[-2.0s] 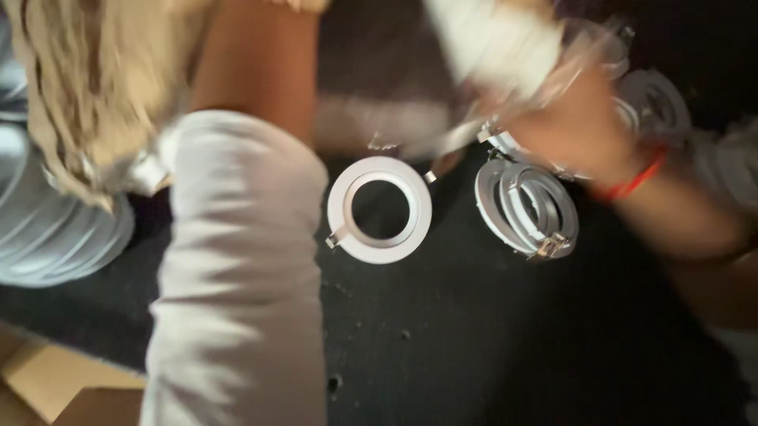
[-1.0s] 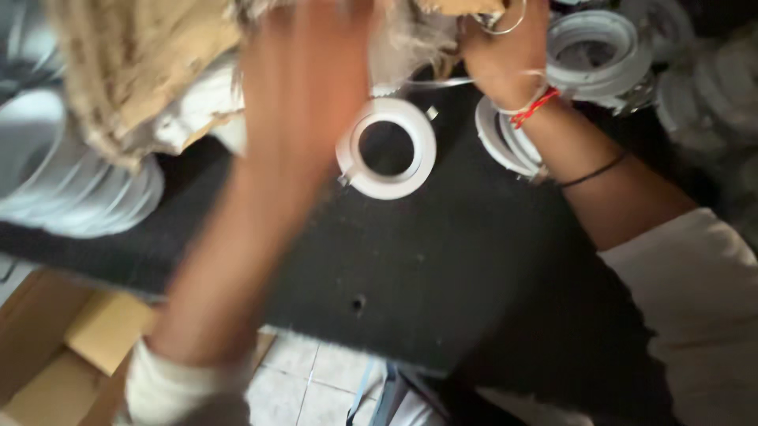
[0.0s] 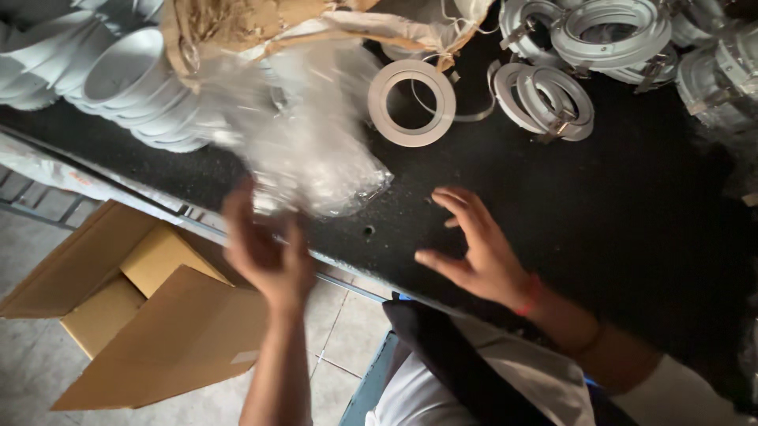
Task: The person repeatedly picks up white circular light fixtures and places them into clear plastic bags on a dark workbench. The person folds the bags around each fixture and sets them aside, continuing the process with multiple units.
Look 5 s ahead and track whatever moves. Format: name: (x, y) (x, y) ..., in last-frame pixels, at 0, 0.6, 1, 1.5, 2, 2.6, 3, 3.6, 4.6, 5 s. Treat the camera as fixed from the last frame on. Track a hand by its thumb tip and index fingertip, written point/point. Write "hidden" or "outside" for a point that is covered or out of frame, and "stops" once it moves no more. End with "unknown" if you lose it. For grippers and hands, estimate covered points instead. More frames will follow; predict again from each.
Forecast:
bundle of clear plastic bags: (310, 148) (293, 151) stops
clear plastic bag: hidden (424, 173) (590, 202) (610, 209) (558, 221) (518, 229) (528, 244) (588, 275) (519, 238) (485, 224)
clear plastic bag: hidden (417, 137) (219, 84) (176, 101) (168, 165) (206, 189) stops
left hand: (308, 212)/(276, 187) (414, 229)/(406, 211) (276, 189)/(245, 162) (178, 125)/(147, 89) (175, 119)/(153, 129) (480, 273)/(462, 209) (525, 314)/(546, 257) (579, 318)/(600, 296) (522, 233)/(517, 202) (531, 277)/(538, 227)
right hand: (424, 257)/(438, 195) (510, 270)/(542, 212) (597, 235)/(614, 211) (626, 248)/(657, 224) (608, 261)/(628, 230) (576, 254)/(571, 236) (546, 306)/(562, 261) (535, 295)/(546, 279) (510, 307)/(533, 271) (531, 336)/(516, 311)

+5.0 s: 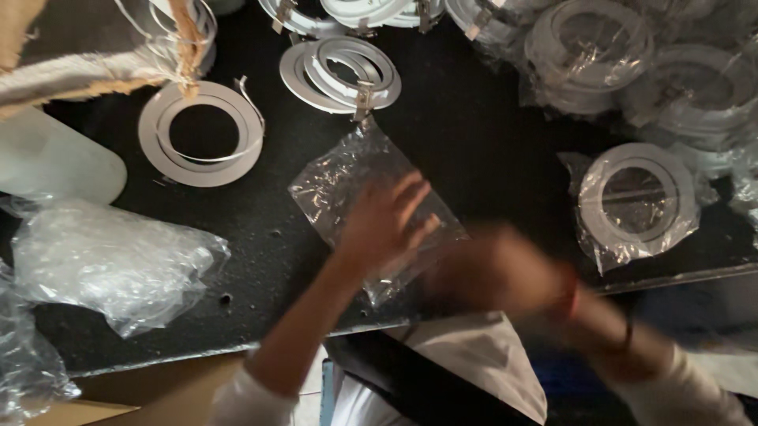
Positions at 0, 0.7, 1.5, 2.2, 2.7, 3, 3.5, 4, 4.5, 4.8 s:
clear plastic bag: (373, 207) (371, 202) (380, 205) (454, 222) (451, 206) (449, 209) (517, 221) (517, 223) (468, 231) (477, 225)
white ring light fixture: (353, 73) (407, 61) (521, 285) (459, 220) (447, 196) (448, 199) (513, 226) (516, 228) (468, 231) (478, 225)
left hand: (430, 232)/(416, 187) (416, 247)/(418, 227) (431, 208)/(431, 208) (525, 294)/(544, 262) (397, 283)/(411, 267) (406, 266)/(413, 223) (494, 246)/(494, 187) (466, 224)/(478, 191) (437, 235)/(464, 206) (456, 246)/(491, 231)
right hand: (447, 287)/(427, 274) (409, 71)/(405, 58) (552, 358)/(523, 316) (455, 277)/(449, 253) (480, 310)/(480, 274) (507, 268)/(507, 236) (529, 214)/(525, 207) (587, 249)/(546, 229) (483, 249)/(487, 239) (466, 231)/(475, 190)

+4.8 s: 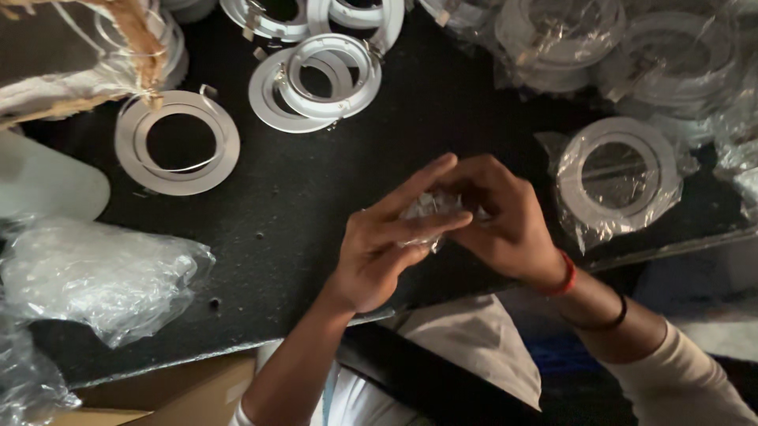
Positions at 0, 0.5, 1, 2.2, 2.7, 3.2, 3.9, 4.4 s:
clear plastic bag: (436, 219) (424, 227) (484, 268) (621, 189) hidden hidden (634, 194) (634, 194)
clear plastic bag: (26, 373) (26, 373) (26, 373) (26, 373) (26, 373) outside (397, 209) (391, 235)
white ring light fixture: (436, 219) (424, 226) (481, 267) (622, 185) hidden hidden (634, 185) (634, 185)
left hand: (427, 240)/(457, 222) (410, 230)/(420, 197) (384, 276)/(388, 265) (568, 201)/(565, 209) (364, 233)/(350, 207) (25, 368)/outside (393, 275)/(363, 223) (374, 237)/(366, 226)
right hand: (442, 223)/(447, 181) (445, 217)/(436, 191) (420, 270)/(429, 258) (600, 257)/(599, 214) (561, 241)/(562, 201) (515, 229)/(517, 195) (452, 240)/(445, 225) (455, 282)/(457, 260)

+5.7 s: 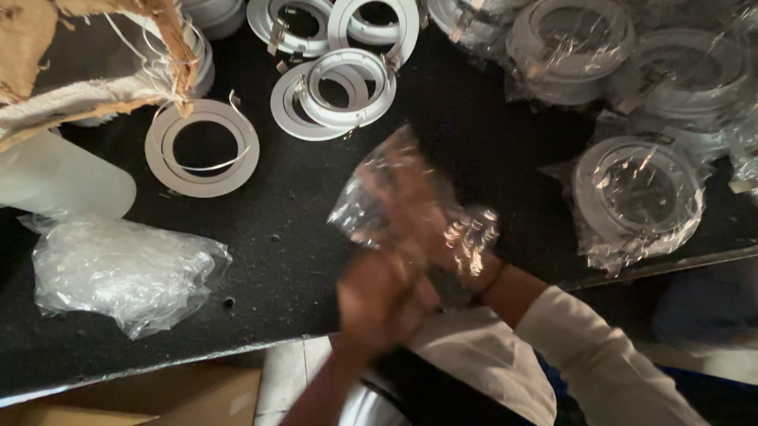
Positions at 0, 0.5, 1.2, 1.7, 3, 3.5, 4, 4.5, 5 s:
clear plastic bag: (403, 201) (429, 231) (382, 198) (383, 201) (411, 208) (416, 194) (399, 195) (412, 213) (410, 224)
white ring light fixture: (347, 88) (347, 88) (347, 88) (353, 91) (458, 246) (409, 205) (394, 206) (408, 207) (410, 217)
left hand: (414, 283)/(407, 252) (395, 217)/(374, 177) (449, 265)/(447, 224) (435, 244)/(444, 215) (445, 261)/(466, 239) (420, 253)/(428, 233) unknown
right hand: (370, 223)/(378, 165) (441, 278)/(443, 231) (467, 201)/(470, 171) (403, 113)/(387, 98) (437, 338)/(428, 314) (402, 269)/(395, 240) (387, 261)/(386, 234) (486, 299)/(485, 271) (452, 273)/(443, 247)

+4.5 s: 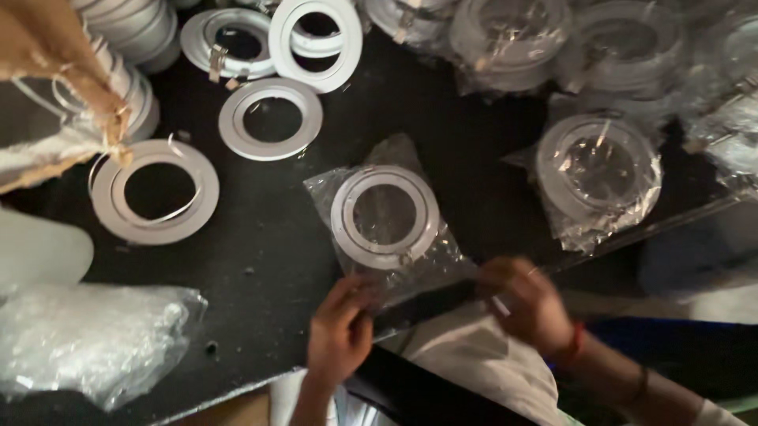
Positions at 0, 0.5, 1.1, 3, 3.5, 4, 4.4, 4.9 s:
bundle of clear plastic bags: (92, 343) (92, 343) (92, 343) (92, 343) (92, 343) (111, 325) (211, 282) (83, 353)
clear plastic bag: (388, 222) (383, 244) (407, 260) (499, 178) hidden hidden hidden (592, 168)
white ring light fixture: (384, 217) (383, 230) (413, 246) (479, 181) hidden hidden hidden hidden
left hand: (357, 313)/(372, 291) (427, 265)/(432, 217) (413, 251)/(417, 221) (396, 282)/(399, 276) (256, 294)/(250, 283) (40, 326)/(4, 315) (251, 256)/(157, 242) (149, 307)/(52, 306)
right hand: (476, 292)/(470, 265) (437, 275)/(424, 252) (457, 243)/(436, 241) (566, 196)/(581, 160) unknown

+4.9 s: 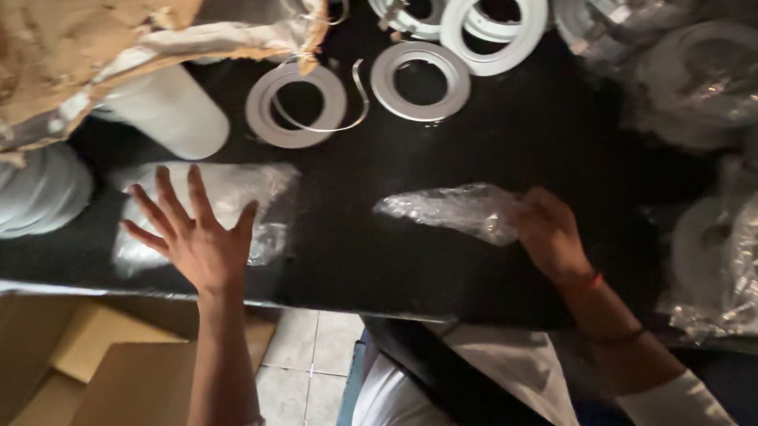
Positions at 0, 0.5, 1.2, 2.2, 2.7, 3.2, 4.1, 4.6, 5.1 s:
bundle of clear plastic bags: (207, 217) (189, 207) stops
clear plastic bag: (456, 213) (433, 245) (466, 223) (483, 221) (440, 220) (421, 226) (396, 185) (434, 163) (510, 157)
white ring light fixture: (420, 82) (420, 82) (420, 82) (420, 82) (420, 82) (420, 82) (607, 241) (512, 259) (508, 216)
left hand: (260, 204)/(200, 169) (426, 232)/(400, 165) (435, 267)/(453, 237) (541, 323)/(536, 310) (441, 218)/(424, 172) (474, 299)/(476, 256) (459, 197)/(449, 192) (475, 201)/(480, 190) (549, 275)/(554, 257)
right hand: (514, 211)/(516, 214) (500, 245)/(488, 209) (492, 185)/(494, 165) (408, 218)/(451, 158) (447, 247)/(450, 211) (496, 171)/(500, 156) (721, 257)/(662, 241) (570, 280)/(530, 271) (564, 245)/(530, 223)

